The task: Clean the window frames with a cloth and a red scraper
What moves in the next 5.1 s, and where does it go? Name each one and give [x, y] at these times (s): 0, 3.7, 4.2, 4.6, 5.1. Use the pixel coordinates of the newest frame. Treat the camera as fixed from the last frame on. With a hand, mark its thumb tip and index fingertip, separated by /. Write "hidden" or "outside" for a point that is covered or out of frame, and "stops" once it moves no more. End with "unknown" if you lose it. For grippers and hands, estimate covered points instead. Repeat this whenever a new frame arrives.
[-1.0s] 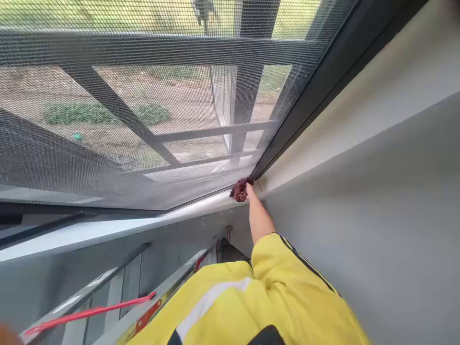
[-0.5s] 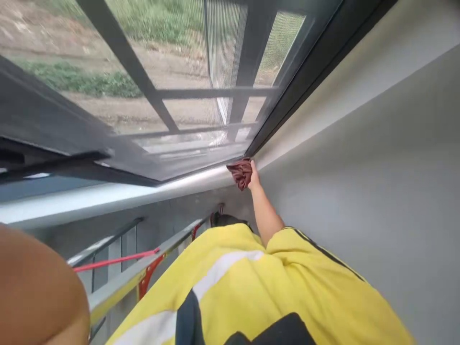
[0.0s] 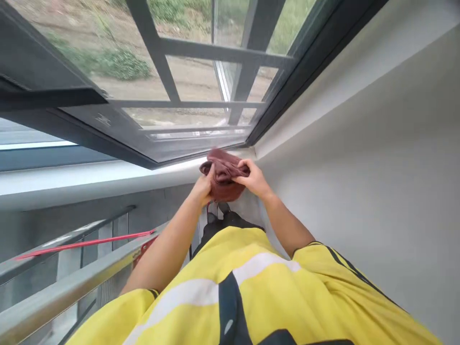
maroon cloth: [225, 175] [226, 176] [154, 181] [34, 134] [20, 162]
black-framed mesh window screen: [180, 62] [180, 62] [180, 62] [180, 62] outside
left hand: [214, 162]/[221, 168] [223, 161]/[233, 162] [122, 176]/[138, 171] outside outside
right hand: [238, 174]/[238, 166] [247, 155]/[246, 156] [173, 149]/[167, 148] [34, 126]/[26, 124] outside

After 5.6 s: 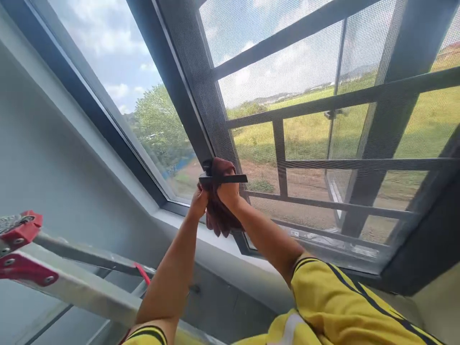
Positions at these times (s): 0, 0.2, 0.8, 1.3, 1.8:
maroon cloth: [218, 203] [222, 208] [226, 229] [222, 236] [222, 235]
black-framed mesh window screen: [320, 134] [313, 135] [302, 145] [296, 158] [289, 159]
left hand: [211, 181]/[212, 181] [217, 188]/[214, 190] [223, 221]/[217, 217] [223, 230]/[219, 226] [220, 230]/[217, 224]
right hand: [215, 177]/[210, 171] [223, 201]/[222, 196] [230, 224]/[228, 223] [225, 227]/[224, 225] [225, 226]/[226, 227]

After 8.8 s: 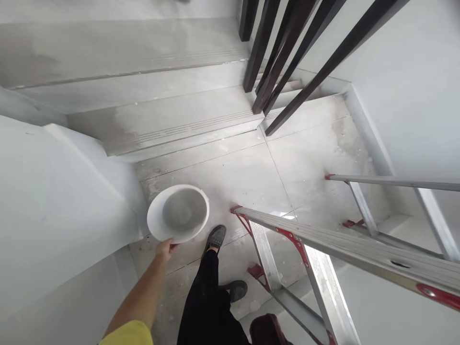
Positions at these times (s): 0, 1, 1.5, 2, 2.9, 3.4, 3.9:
white plastic basin: [178, 213] outside hidden hidden hidden hidden hidden

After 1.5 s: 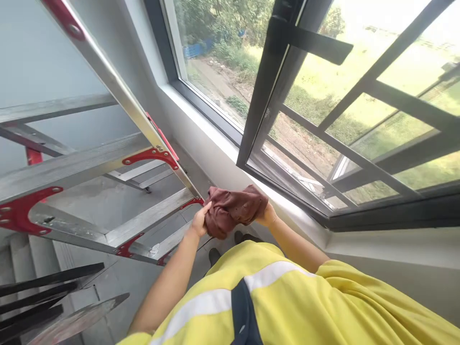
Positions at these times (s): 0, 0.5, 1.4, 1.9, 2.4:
maroon cloth: [234, 209] [236, 182] [234, 184] [244, 192] [238, 191]
black-framed mesh window screen: [352, 110] [352, 110] [322, 97] [266, 133] [264, 133]
left hand: [214, 204]/[221, 202] [232, 171]/[224, 164] [241, 169]/[240, 167] [243, 180]/[241, 170] [241, 179]/[238, 170]
right hand: [254, 196]/[246, 198] [250, 173]/[246, 174] [244, 177]/[246, 177] [245, 183]/[243, 185] [244, 178]/[247, 175]

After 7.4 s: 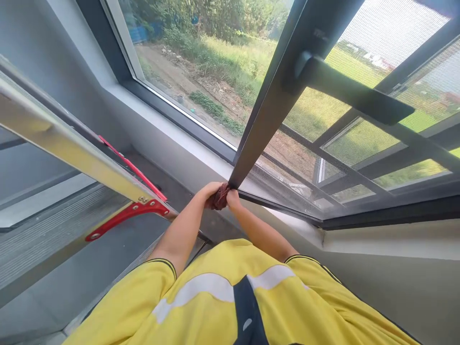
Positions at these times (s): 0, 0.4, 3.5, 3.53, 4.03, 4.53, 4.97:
maroon cloth: [219, 196] hidden [219, 204] [219, 206] [221, 208] [222, 205] [229, 208]
black-framed mesh window screen: [352, 120] hidden [311, 146] stops

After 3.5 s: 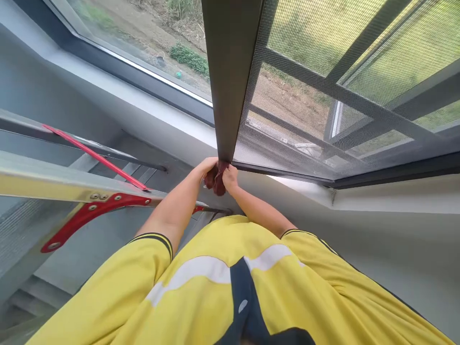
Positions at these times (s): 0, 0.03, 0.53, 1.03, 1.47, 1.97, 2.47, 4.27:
maroon cloth: [217, 179] [218, 181] [221, 182] [221, 179] [229, 182] [234, 182] [233, 181] [259, 187]

